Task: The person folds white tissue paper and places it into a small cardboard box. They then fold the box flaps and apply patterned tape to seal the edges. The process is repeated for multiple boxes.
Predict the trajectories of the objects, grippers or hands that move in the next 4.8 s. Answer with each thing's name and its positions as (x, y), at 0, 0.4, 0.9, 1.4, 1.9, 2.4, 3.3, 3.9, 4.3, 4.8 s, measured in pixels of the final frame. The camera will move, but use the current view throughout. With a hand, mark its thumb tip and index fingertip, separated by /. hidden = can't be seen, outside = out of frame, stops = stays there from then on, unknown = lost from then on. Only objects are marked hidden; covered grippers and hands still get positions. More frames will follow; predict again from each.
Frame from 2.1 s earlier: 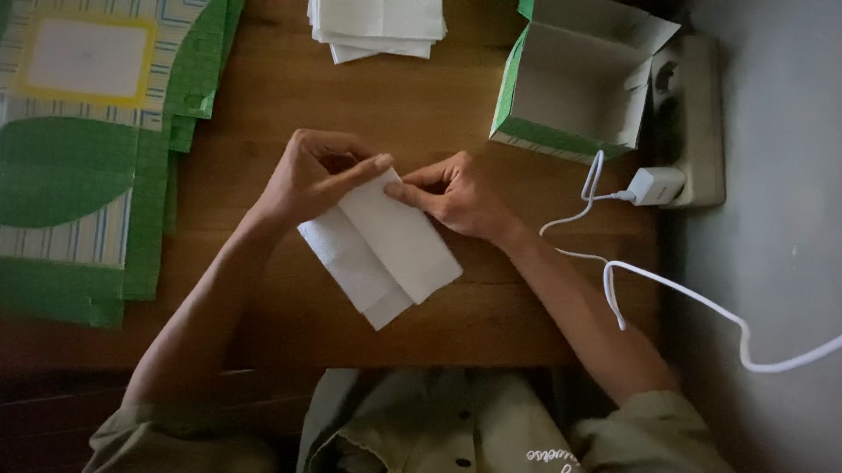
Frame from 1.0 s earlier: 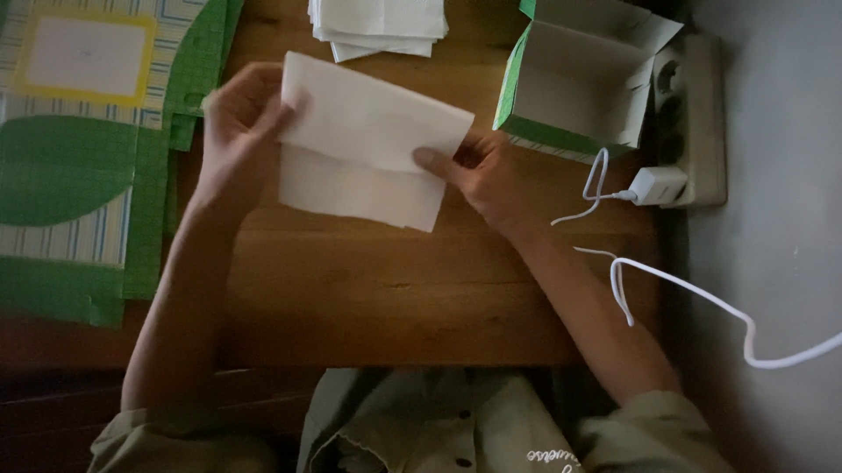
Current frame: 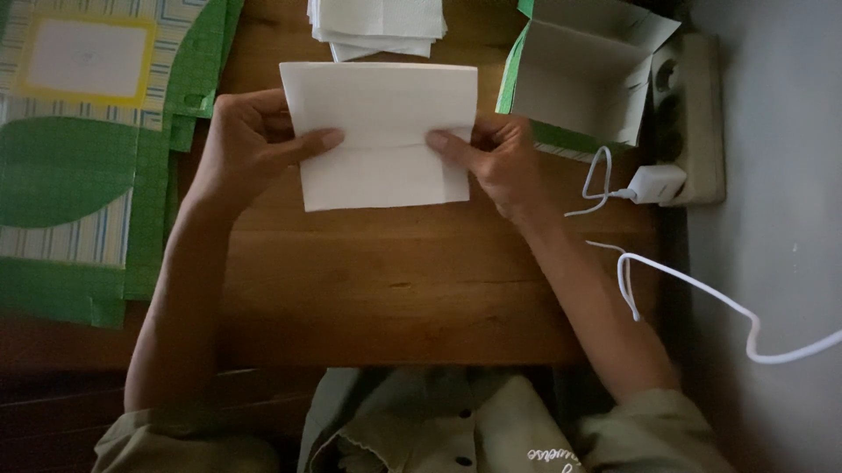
folded white tissue: (382, 135) (385, 130) (391, 148) (386, 180) (404, 171) (408, 192) (400, 218) (401, 239) (396, 244) (393, 217)
left hand: (339, 140)/(338, 113) (332, 145)/(340, 104) (282, 123)/(328, 136) (334, 149)/(335, 128) (378, 165)/(379, 143) (378, 166)/(375, 160) (382, 168)/(379, 166) (393, 184)/(392, 170) (385, 177)/(381, 174) (378, 158)/(370, 164)
right hand: (428, 143)/(431, 141) (441, 135)/(445, 131) (454, 140)/(450, 128) (458, 129)/(427, 123) (405, 155)/(409, 159) (422, 143)/(416, 149) (409, 154)/(403, 159) (396, 173)/(394, 178) (392, 186)/(391, 187) (391, 182)/(391, 186)

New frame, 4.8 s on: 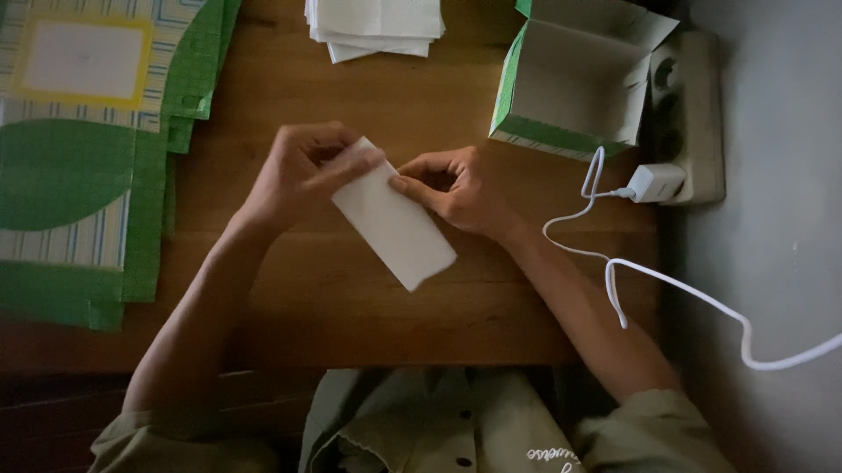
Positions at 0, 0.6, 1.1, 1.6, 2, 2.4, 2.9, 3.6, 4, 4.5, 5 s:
folded white tissue: (393, 218) (363, 167) (354, 137) (391, 192) (404, 162) (396, 153) (391, 154) (396, 175) (396, 164) (372, 183) (368, 211)
left hand: (377, 159)/(370, 165) (328, 101)/(334, 107) (326, 92)/(325, 90) (392, 160)/(380, 141) (409, 167)/(407, 160) (388, 151)/(387, 137) (387, 140)/(384, 129) (400, 166)/(392, 149) (375, 149)/(377, 137) (342, 158)/(352, 156) (351, 172)/(359, 145)
right hand: (391, 182)/(390, 187) (404, 169)/(403, 175) (410, 149)/(413, 171) (401, 162)/(400, 164) (431, 134)/(430, 155) (423, 140)/(423, 146) (410, 152)/(413, 138) (392, 177)/(390, 160) (410, 159)/(405, 133) (423, 153)/(420, 105) (410, 168)/(408, 137)

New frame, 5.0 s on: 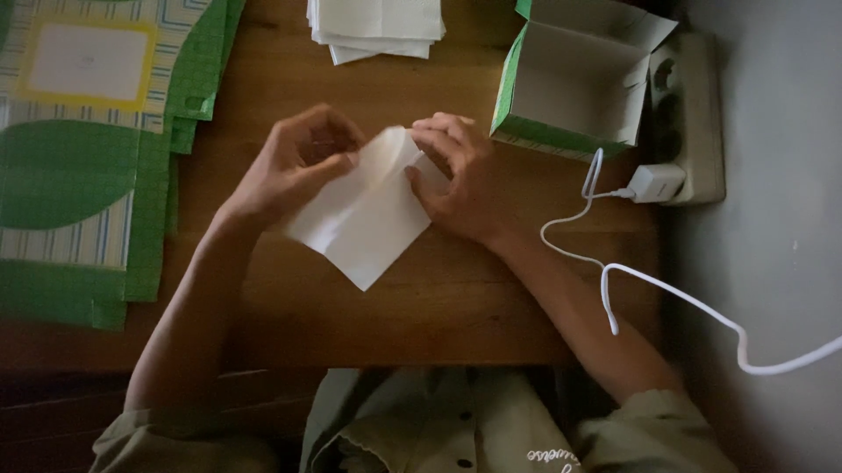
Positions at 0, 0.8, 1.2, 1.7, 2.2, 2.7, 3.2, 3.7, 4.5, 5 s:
folded white tissue: (368, 210) (336, 183) (356, 211) (365, 219) (371, 210) (391, 202) (385, 213) (375, 198) (373, 208) (368, 207)
left hand: (351, 172)/(359, 145) (317, 131)/(311, 126) (341, 175)/(350, 153) (378, 176)/(377, 158) (374, 172)/(370, 152) (392, 199)/(399, 184) (390, 148)/(370, 117) (397, 193)/(400, 168) (391, 208)/(400, 175) (394, 207)/(399, 180)
right hand: (410, 168)/(408, 137) (417, 163)/(419, 164) (420, 180)/(405, 151) (397, 177)/(392, 150) (407, 161)/(417, 134) (428, 164)/(435, 113) (423, 157)/(427, 106) (415, 167)/(425, 111) (415, 173)/(417, 112) (413, 180)/(410, 120)

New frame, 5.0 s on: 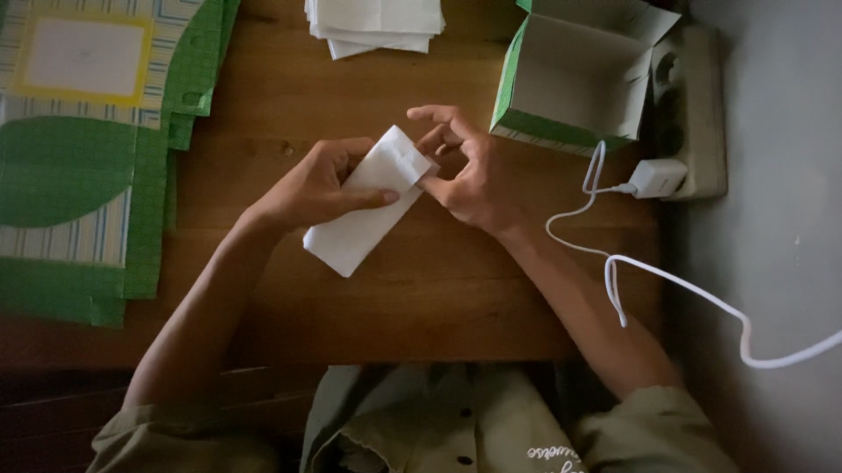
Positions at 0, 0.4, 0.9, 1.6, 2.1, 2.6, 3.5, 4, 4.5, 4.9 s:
folded white tissue: (368, 204) (368, 194) (369, 192) (379, 185) (391, 148) (392, 188) (402, 216) (426, 230) (416, 201) (408, 207)
left hand: (395, 203)/(399, 176) (393, 206)/(395, 181) (397, 213)/(396, 179) (395, 211)/(390, 191) (382, 171)/(396, 160) (386, 157)/(391, 150) (390, 161)/(391, 152) (400, 195)/(398, 191) (388, 167)/(372, 139) (389, 175)/(387, 147)
right hand: (413, 176)/(410, 116) (409, 177)/(407, 114) (413, 179)/(406, 120) (425, 160)/(419, 108) (448, 128)/(441, 84) (399, 157)/(400, 166) (414, 136)/(406, 169) (409, 144)/(399, 171) (397, 170)/(401, 176) (394, 178)/(399, 187)

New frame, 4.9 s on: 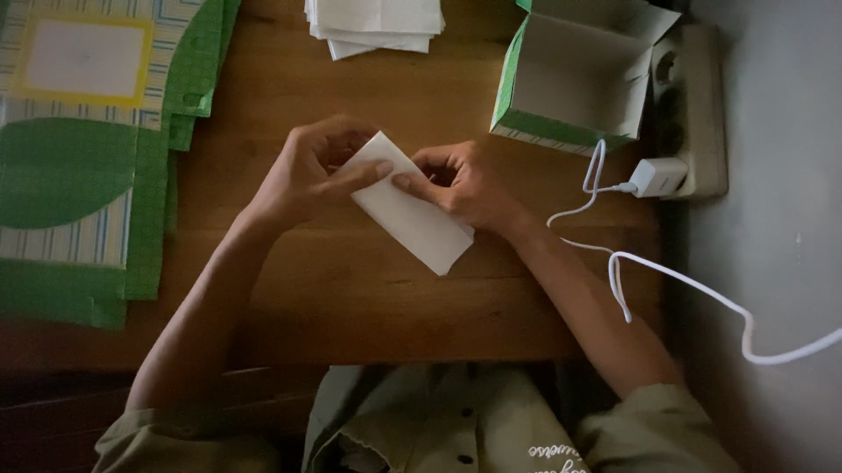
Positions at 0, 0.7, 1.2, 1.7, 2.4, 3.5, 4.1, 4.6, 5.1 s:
folded white tissue: (408, 206) (392, 155) (383, 119) (461, 118) (430, 178) (342, 107) (413, 190) (408, 200) (394, 203)
left hand: (388, 174)/(386, 146) (363, 130)/(353, 119) (329, 102)/(324, 104) (419, 173)/(390, 139) (419, 197)/(414, 183) (318, 92)/(323, 110) (405, 163)/(401, 166) (394, 155)/(394, 145) (366, 153)/(388, 129)
right hand: (394, 177)/(398, 186) (445, 125)/(401, 126) (473, 141)/(439, 126) (421, 138)/(412, 131) (458, 118)/(417, 136) (399, 219)/(406, 215) (418, 143)/(416, 151) (418, 151)/(405, 140) (406, 164)/(402, 155)

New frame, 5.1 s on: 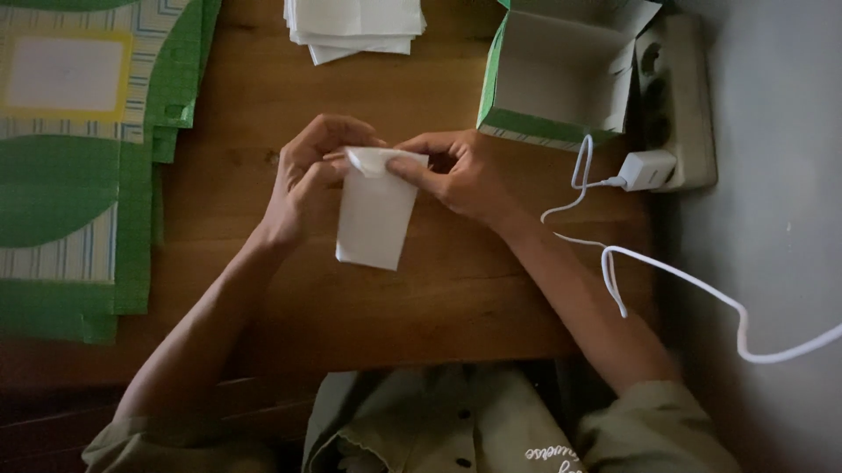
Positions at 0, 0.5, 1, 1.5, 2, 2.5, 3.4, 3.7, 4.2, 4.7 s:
folded white tissue: (378, 208) (375, 194) (382, 198) (398, 200) (401, 187) (693, 30) (616, 34) (586, 55) (555, 66) (533, 97)
left hand: (346, 159)/(369, 132) (353, 134)/(376, 146) (343, 133)/(362, 127) (362, 147)/(352, 140) (372, 143)/(360, 129) (509, 112)/(521, 62) (501, 119)/(488, 99) (494, 98)/(483, 110) (503, 82)/(490, 91) (521, 135)/(482, 110)
right hand: (389, 167)/(384, 159) (396, 155)/(391, 155) (398, 155)/(394, 156) (401, 143)/(397, 157) (411, 154)/(406, 143) (670, 59)/(713, 30) (567, 55)/(558, 54) (534, 78)/(527, 76) (535, 87)/(536, 88) (498, 128)/(506, 142)

